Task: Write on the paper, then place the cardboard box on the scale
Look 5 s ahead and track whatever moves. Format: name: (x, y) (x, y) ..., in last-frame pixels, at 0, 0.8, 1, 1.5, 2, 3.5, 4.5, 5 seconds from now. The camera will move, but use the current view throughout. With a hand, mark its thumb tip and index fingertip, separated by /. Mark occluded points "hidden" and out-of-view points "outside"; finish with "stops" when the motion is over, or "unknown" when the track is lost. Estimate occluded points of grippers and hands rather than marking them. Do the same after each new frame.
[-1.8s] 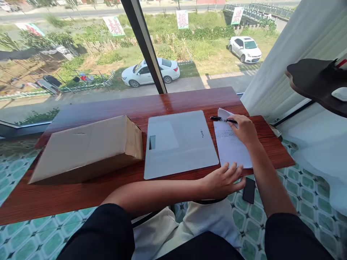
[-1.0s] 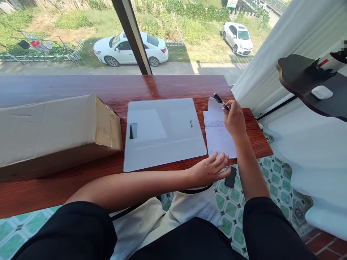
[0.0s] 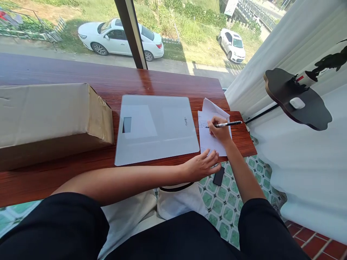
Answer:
black pen: (224, 125) (223, 124) (223, 124) (222, 124) (223, 124) (223, 123) (217, 120) (208, 114)
right hand: (208, 121)/(211, 128) (207, 120)/(212, 128) (207, 119)/(212, 127) (207, 119)/(212, 127) (208, 119)/(212, 127) (208, 120)/(212, 127) (216, 114)/(220, 111) (216, 118)/(217, 113)

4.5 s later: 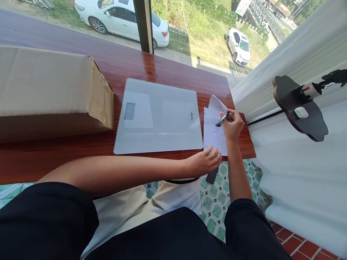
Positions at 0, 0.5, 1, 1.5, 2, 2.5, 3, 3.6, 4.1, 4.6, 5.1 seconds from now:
black pen: (223, 119) (213, 112) (207, 114) (206, 113) (208, 114) (209, 113) (208, 112) (213, 116) stops
brown cardboard box: (54, 94) (54, 94) (54, 94) (54, 94) (54, 94) (54, 94) (54, 94) (54, 94) (34, 99) (30, 99) (15, 96)
left hand: (214, 165)/(221, 158) (213, 165)/(221, 158) (213, 173)/(223, 171) (180, 160)/(190, 159) (72, 146)/(87, 140) (70, 143)/(86, 137) (60, 148)/(78, 142) unknown
right hand: (221, 114)/(226, 110) (220, 117)/(222, 112) (219, 116)/(217, 115) (220, 116)/(218, 118) (221, 116)/(219, 119) (218, 116)/(219, 119) (206, 113)/(208, 118) (122, 107)/(133, 92) (71, 110)/(105, 92) (75, 108)/(86, 96) (71, 107)/(83, 97)

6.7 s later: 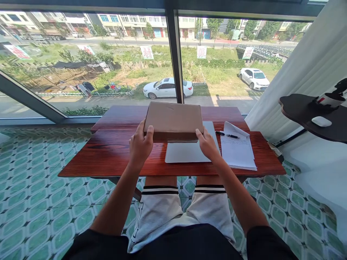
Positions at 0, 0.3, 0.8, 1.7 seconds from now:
brown cardboard box: (173, 121) (185, 122) (195, 126) (197, 129)
left hand: (150, 127)/(146, 120) (163, 127)/(159, 120) (175, 130)/(173, 123) (176, 131)/(176, 125)
right hand: (198, 129)/(194, 126) (208, 129)/(205, 125) (220, 128)/(214, 127) (220, 130)/(215, 134)

